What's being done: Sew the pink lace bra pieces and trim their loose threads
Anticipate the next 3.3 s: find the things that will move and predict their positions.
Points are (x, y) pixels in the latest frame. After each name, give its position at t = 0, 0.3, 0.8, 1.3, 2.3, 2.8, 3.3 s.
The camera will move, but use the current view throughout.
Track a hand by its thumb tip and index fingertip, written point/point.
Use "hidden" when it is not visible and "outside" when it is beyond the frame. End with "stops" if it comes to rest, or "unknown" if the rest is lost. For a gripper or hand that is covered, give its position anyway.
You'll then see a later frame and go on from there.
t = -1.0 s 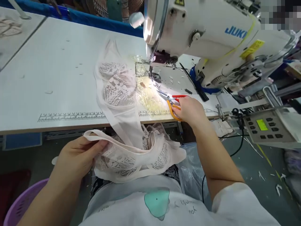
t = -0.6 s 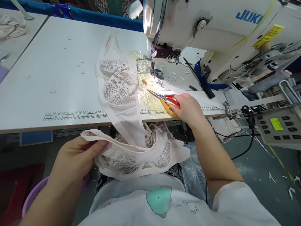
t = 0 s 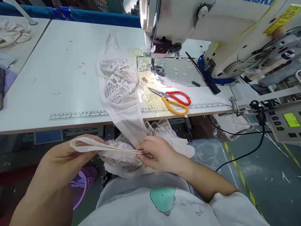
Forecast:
pink lace bra piece: (123, 158) (123, 168) (115, 173) (117, 177) (137, 170) (136, 168) (127, 157)
left hand: (101, 147)/(104, 148) (102, 162)/(105, 153) (98, 153)/(101, 155) (104, 142)/(109, 145) (134, 142)/(125, 109) (135, 142)/(135, 148) (118, 135)/(112, 133)
right hand: (138, 156)/(136, 155) (141, 162)/(137, 164) (143, 164)/(137, 167) (140, 168)/(141, 169) (134, 141)/(142, 137) (136, 137)/(143, 132) (140, 157)/(141, 151)

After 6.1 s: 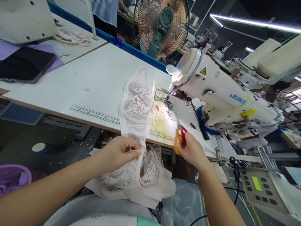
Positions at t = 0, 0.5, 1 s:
red and orange handled scissors: (179, 135) (160, 176) (160, 176)
right hand: (179, 145)/(179, 144) (158, 201)/(163, 182) (156, 188)/(162, 183)

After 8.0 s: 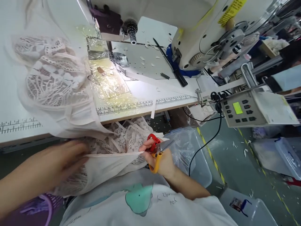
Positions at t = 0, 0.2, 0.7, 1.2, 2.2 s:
red and orange handled scissors: (156, 151) (152, 156) (152, 153) (146, 160) (157, 151)
pink lace bra piece: (96, 171) (116, 170) (121, 169) (108, 174) (114, 171)
left hand: (89, 157)/(87, 160) (117, 161)/(122, 157) (125, 154)/(114, 169) (119, 155)/(113, 169) (117, 157)/(112, 172)
right hand: (141, 153)/(145, 146) (136, 158)/(139, 149) (141, 180)/(151, 155) (135, 182)/(147, 160) (140, 162)/(144, 148)

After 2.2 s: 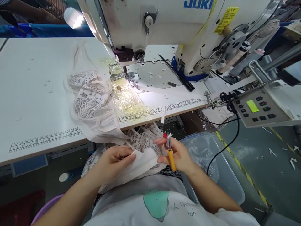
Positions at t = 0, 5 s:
left hand: (136, 155)/(132, 168) (107, 171)/(106, 176)

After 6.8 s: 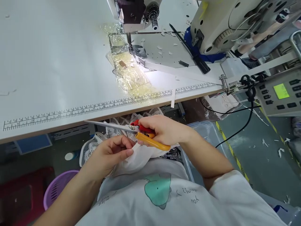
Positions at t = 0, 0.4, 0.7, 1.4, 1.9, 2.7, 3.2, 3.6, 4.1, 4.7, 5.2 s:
red and orange handled scissors: (142, 133) (138, 135) (142, 132) (154, 152) (155, 153) (165, 151) (172, 131) (146, 154) (154, 161) (160, 139) (154, 147)
pink lace bra piece: (136, 158) (138, 158) (136, 156) (124, 154) (129, 154) (141, 163) (132, 155) (126, 163) (124, 161) (138, 168) (128, 169)
left hand: (135, 151)/(130, 152) (135, 150)/(131, 148) (135, 148)/(137, 149) (125, 144)/(126, 146) (130, 144)/(126, 151) (136, 161)/(141, 155) (113, 153)/(117, 157) (104, 160)/(119, 155) (108, 145)/(114, 135) (137, 145)/(141, 128) (134, 142)/(130, 154)
right hand: (136, 145)/(149, 134) (138, 144)/(145, 136) (135, 143)/(143, 134) (148, 173)/(160, 155) (143, 175)/(160, 155) (152, 152)/(155, 152) (164, 134)/(162, 128) (137, 159)/(140, 154) (148, 167)/(151, 161) (143, 145)/(149, 142) (153, 169)/(154, 151)

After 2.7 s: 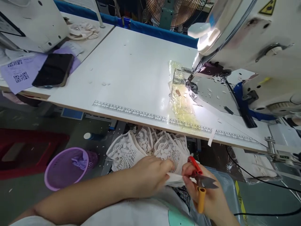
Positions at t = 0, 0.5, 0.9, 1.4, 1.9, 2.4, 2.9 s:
red and orange handled scissors: (200, 184) (208, 166) (179, 175) (182, 187) (205, 169) (192, 173) (189, 175)
pink lace bra piece: (169, 180) (162, 168) (157, 172) (159, 170) (175, 184) (165, 180) (163, 176)
left hand: (164, 175)/(169, 173) (149, 157)/(148, 162) (142, 159)/(152, 161) (157, 149)/(163, 143) (178, 163)/(186, 149) (177, 158)/(169, 167) (176, 156)/(168, 162)
right hand: (185, 177)/(188, 178) (198, 165)/(198, 158) (168, 174)/(173, 172) (174, 190)/(179, 185) (185, 166)/(192, 166) (197, 195)/(186, 176) (190, 192)/(187, 182)

